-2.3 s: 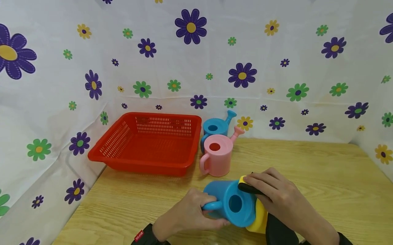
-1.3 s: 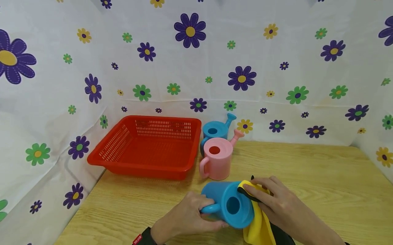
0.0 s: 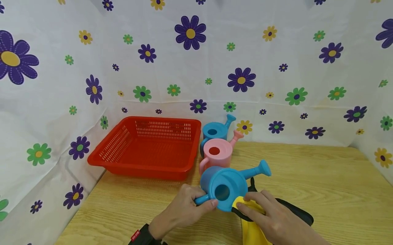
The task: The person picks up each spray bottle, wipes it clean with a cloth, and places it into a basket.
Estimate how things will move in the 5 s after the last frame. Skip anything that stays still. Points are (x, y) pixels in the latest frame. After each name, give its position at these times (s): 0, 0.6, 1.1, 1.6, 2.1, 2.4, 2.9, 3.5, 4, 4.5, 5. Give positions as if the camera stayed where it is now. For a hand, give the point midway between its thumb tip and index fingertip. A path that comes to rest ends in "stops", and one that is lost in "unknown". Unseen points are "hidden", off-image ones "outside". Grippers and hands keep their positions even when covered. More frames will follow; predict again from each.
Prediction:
blue watering can: (223, 186) (224, 189) (228, 195) (226, 193) (225, 192) (231, 198) (240, 209) (244, 215) (240, 217) (233, 203) (232, 200)
yellow and black cloth: (254, 226) (256, 221) (258, 220) (253, 218) (275, 208) (300, 186) (269, 203) (270, 210) (274, 183) (276, 189) (275, 189)
left hand: (205, 200) (202, 204) (205, 211) (206, 210) (207, 212) (211, 217) (215, 225) (220, 230) (218, 229) (216, 224) (212, 222)
right hand: (233, 213) (239, 197) (242, 192) (236, 195) (266, 185) (278, 159) (230, 187) (225, 185) (225, 203) (226, 227) (226, 227)

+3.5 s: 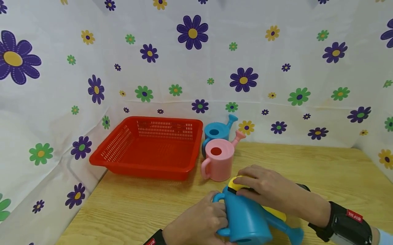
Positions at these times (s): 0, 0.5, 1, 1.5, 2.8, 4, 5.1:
blue watering can: (246, 216) (243, 218) (235, 204) (234, 201) (247, 219) (241, 216) (235, 205)
yellow and black cloth: (273, 211) (277, 184) (279, 190) (278, 190) (274, 215) (244, 200) (277, 195)
left hand: (222, 231) (220, 230) (218, 225) (214, 223) (222, 237) (219, 234) (212, 228)
right hand: (227, 186) (228, 204) (228, 228) (228, 228) (235, 189) (233, 202) (233, 230)

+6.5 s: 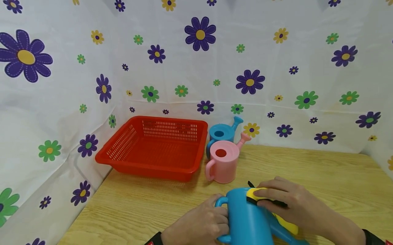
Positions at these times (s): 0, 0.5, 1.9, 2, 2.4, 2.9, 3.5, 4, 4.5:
blue watering can: (249, 218) (249, 218) (243, 214) (243, 213) (241, 210) (239, 209) (245, 217) stops
yellow and black cloth: (281, 218) (281, 215) (257, 214) (256, 216) (259, 227) (259, 229) (262, 207) (283, 218) (282, 218)
left hand: (223, 237) (223, 238) (219, 233) (218, 233) (218, 231) (215, 230) (219, 236) (221, 240) (220, 236)
right hand: (247, 197) (249, 189) (249, 216) (249, 218) (250, 227) (251, 229) (253, 206) (257, 194) (256, 197)

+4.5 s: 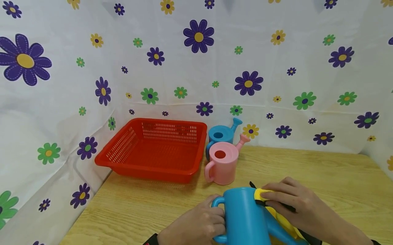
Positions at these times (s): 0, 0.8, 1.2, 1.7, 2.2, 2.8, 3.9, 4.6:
blue watering can: (246, 218) (236, 205) (237, 206) (241, 211) (246, 218) (247, 219) (242, 213) (239, 209)
yellow and black cloth: (281, 218) (266, 223) (266, 224) (264, 215) (283, 220) (282, 219) (266, 219) (268, 220)
left hand: (220, 238) (213, 224) (212, 226) (216, 232) (220, 239) (220, 241) (219, 234) (215, 230)
right hand: (255, 197) (254, 223) (255, 222) (255, 213) (258, 200) (258, 198) (257, 221) (259, 225)

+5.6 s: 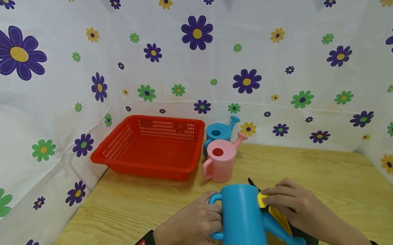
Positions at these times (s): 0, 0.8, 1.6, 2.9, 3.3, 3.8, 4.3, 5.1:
blue watering can: (243, 215) (238, 210) (231, 201) (240, 214) (223, 187) (164, 140) (141, 135) (140, 143)
left hand: (217, 234) (215, 230) (207, 220) (216, 232) (200, 209) (157, 164) (135, 155) (132, 147)
right hand: (257, 200) (255, 199) (267, 216) (261, 215) (275, 204) (276, 217) stops

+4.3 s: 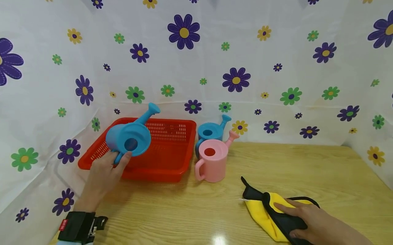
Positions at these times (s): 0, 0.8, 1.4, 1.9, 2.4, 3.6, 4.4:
blue watering can: (129, 138) (129, 147) (126, 149) (122, 148) stops
yellow and black cloth: (275, 214) (275, 214) (275, 214) hidden hidden (250, 200) (248, 194)
pink watering can: (213, 160) (213, 160) (213, 160) (213, 160) (212, 160) (227, 179) (224, 188)
left hand: (124, 159) (121, 150) (118, 145) (150, 147) (197, 167) (216, 181) (209, 179)

